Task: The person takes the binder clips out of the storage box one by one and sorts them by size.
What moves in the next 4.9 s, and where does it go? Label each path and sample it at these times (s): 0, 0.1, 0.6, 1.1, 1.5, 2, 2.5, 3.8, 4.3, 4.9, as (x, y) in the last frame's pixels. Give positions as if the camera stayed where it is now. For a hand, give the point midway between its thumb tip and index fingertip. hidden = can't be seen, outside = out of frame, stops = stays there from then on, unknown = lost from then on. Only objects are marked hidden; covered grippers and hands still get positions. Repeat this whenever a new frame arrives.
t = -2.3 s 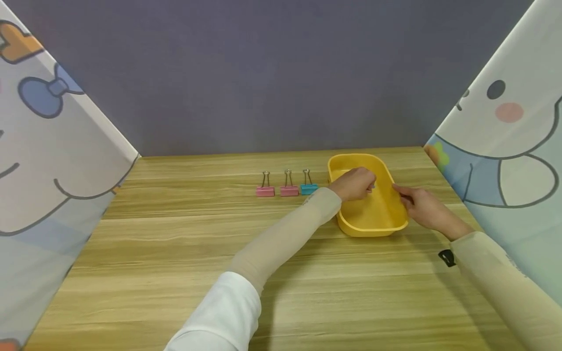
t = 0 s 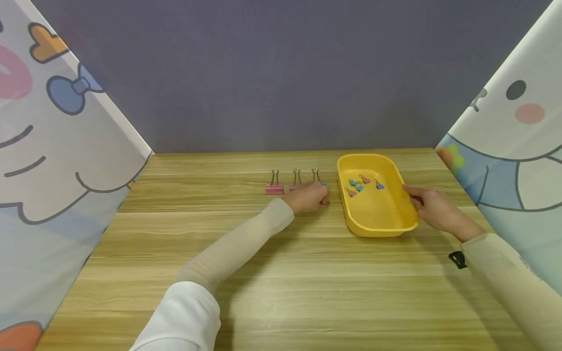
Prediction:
left hand: (324, 206) (323, 206) (324, 206) (333, 188) (348, 183) (368, 189) (374, 189) (370, 189) (371, 186) (373, 190)

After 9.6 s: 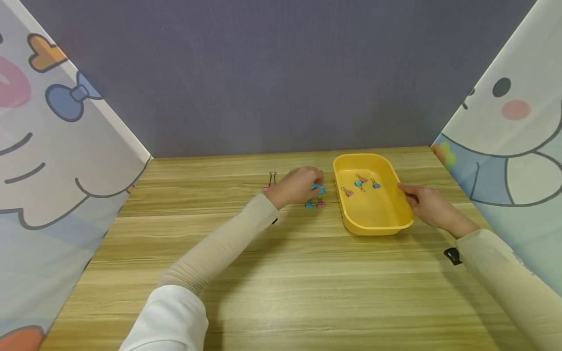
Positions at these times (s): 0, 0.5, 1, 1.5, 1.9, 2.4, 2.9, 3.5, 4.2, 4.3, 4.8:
left hand: (322, 190) (343, 183) (358, 185) (361, 189) (361, 191) (362, 189) (361, 191) (362, 191) (372, 181) (372, 181) (366, 183)

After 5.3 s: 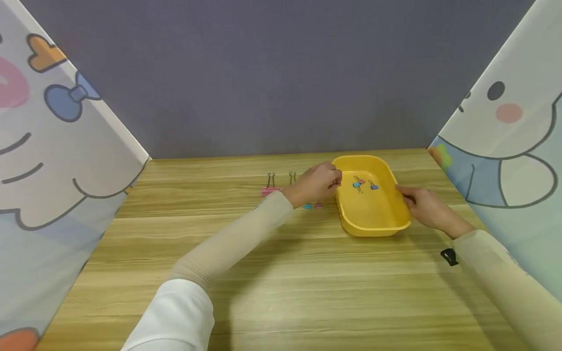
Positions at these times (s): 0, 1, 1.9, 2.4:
left hand: (340, 186) (296, 205) (297, 206) (320, 194)

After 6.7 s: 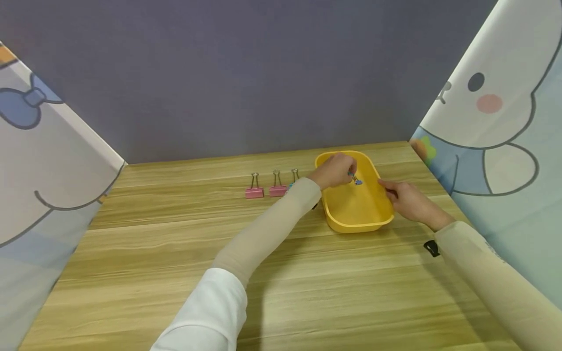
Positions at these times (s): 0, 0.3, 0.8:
small teal binder clip: (351, 175) (346, 168) (329, 162)
left hand: (356, 177) (352, 169) (330, 162)

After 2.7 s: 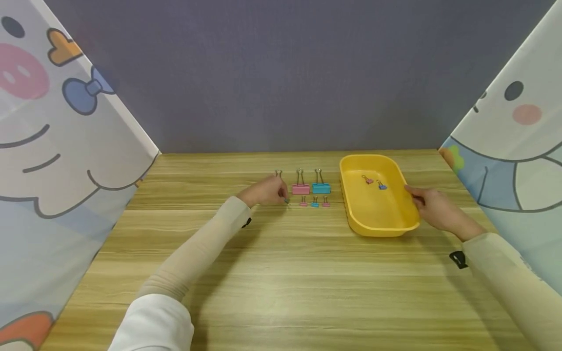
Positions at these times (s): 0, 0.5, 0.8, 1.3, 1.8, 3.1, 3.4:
left hand: (285, 202) (283, 200) (282, 200) (282, 203) (288, 207) (302, 181) (321, 173)

